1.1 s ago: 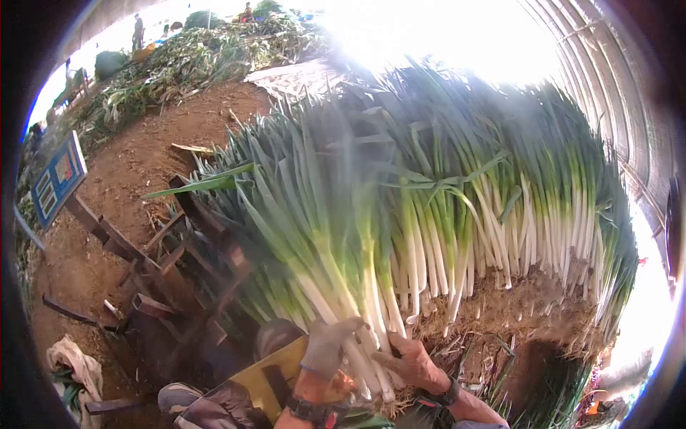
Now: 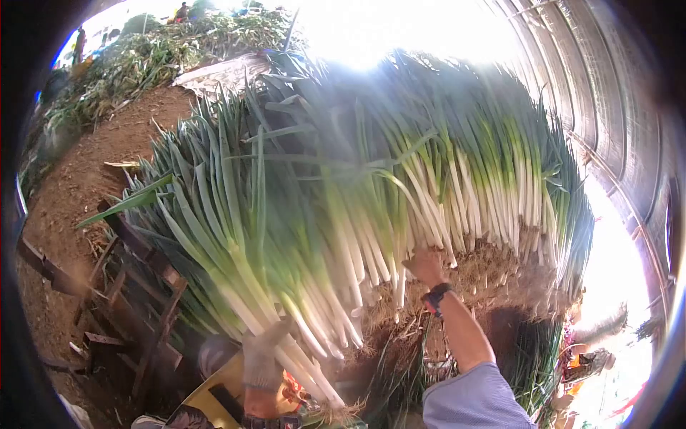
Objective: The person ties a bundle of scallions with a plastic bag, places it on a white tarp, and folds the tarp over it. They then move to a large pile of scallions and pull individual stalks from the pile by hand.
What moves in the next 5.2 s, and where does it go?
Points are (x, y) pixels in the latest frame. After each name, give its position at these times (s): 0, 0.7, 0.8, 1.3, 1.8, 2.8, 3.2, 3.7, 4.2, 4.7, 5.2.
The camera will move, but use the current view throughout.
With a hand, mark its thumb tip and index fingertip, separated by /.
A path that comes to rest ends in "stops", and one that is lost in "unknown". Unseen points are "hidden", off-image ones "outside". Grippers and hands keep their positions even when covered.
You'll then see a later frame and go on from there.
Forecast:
bunch of thick scallions: (249, 281) (245, 272) (247, 272) (243, 278) (243, 269) (272, 279) (273, 280) (273, 279) (269, 272) (266, 278) (269, 281)
single long scallion: (405, 241) (402, 239) (404, 240) (446, 221) (397, 225) (376, 256) (347, 259) (370, 260) (377, 238) (372, 244) (373, 248)
handful of thin scallions: hidden hidden hidden hidden hidden (422, 228) (422, 228) (422, 228) (417, 219) (448, 230) (447, 274)
left hand: (283, 324)/(283, 317) (285, 323)/(281, 311) (286, 324)/(281, 311) (286, 326)/(285, 317) (295, 328)/(290, 317) (312, 345)/(313, 333) (326, 346)/(320, 333) (318, 355)/(323, 353) (315, 351)/(314, 346) (309, 348)/(312, 348) (310, 350)/(316, 353)
right hand: (404, 261)/(414, 255) (390, 268)/(391, 266) (392, 266)/(392, 264) (451, 256)/(448, 252) (364, 272)/(369, 272) (351, 306)/(346, 287) (309, 306)/(326, 286) (385, 264)/(410, 234) (398, 231)/(425, 216) (432, 242)/(444, 229) (430, 292)/(442, 286)

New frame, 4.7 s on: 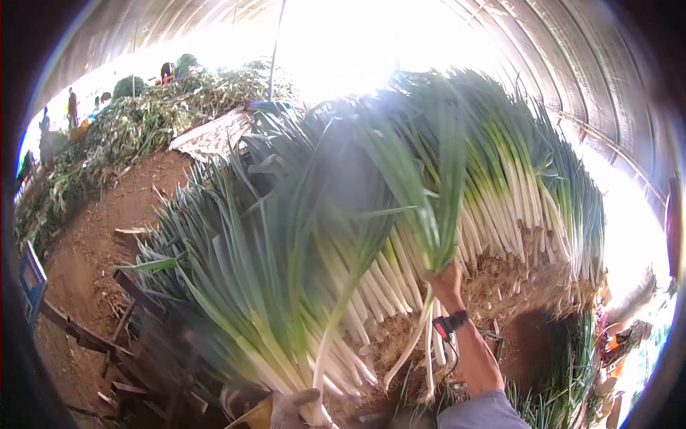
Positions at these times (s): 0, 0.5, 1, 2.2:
bunch of thick scallions: (266, 330) (267, 333) (266, 335) (235, 346)
single long scallion: (347, 292) (347, 295) (344, 298) (274, 293)
handful of thin scallions: (438, 257) (453, 297) (437, 318) (353, 325)
left hand: (311, 389)/(316, 388) (310, 391)/(318, 393) (310, 394)/(315, 393) (284, 398)/(292, 388)
right hand: (426, 272)/(437, 256) (439, 317)/(452, 310) (432, 343)/(432, 338) (266, 311)/(271, 301)

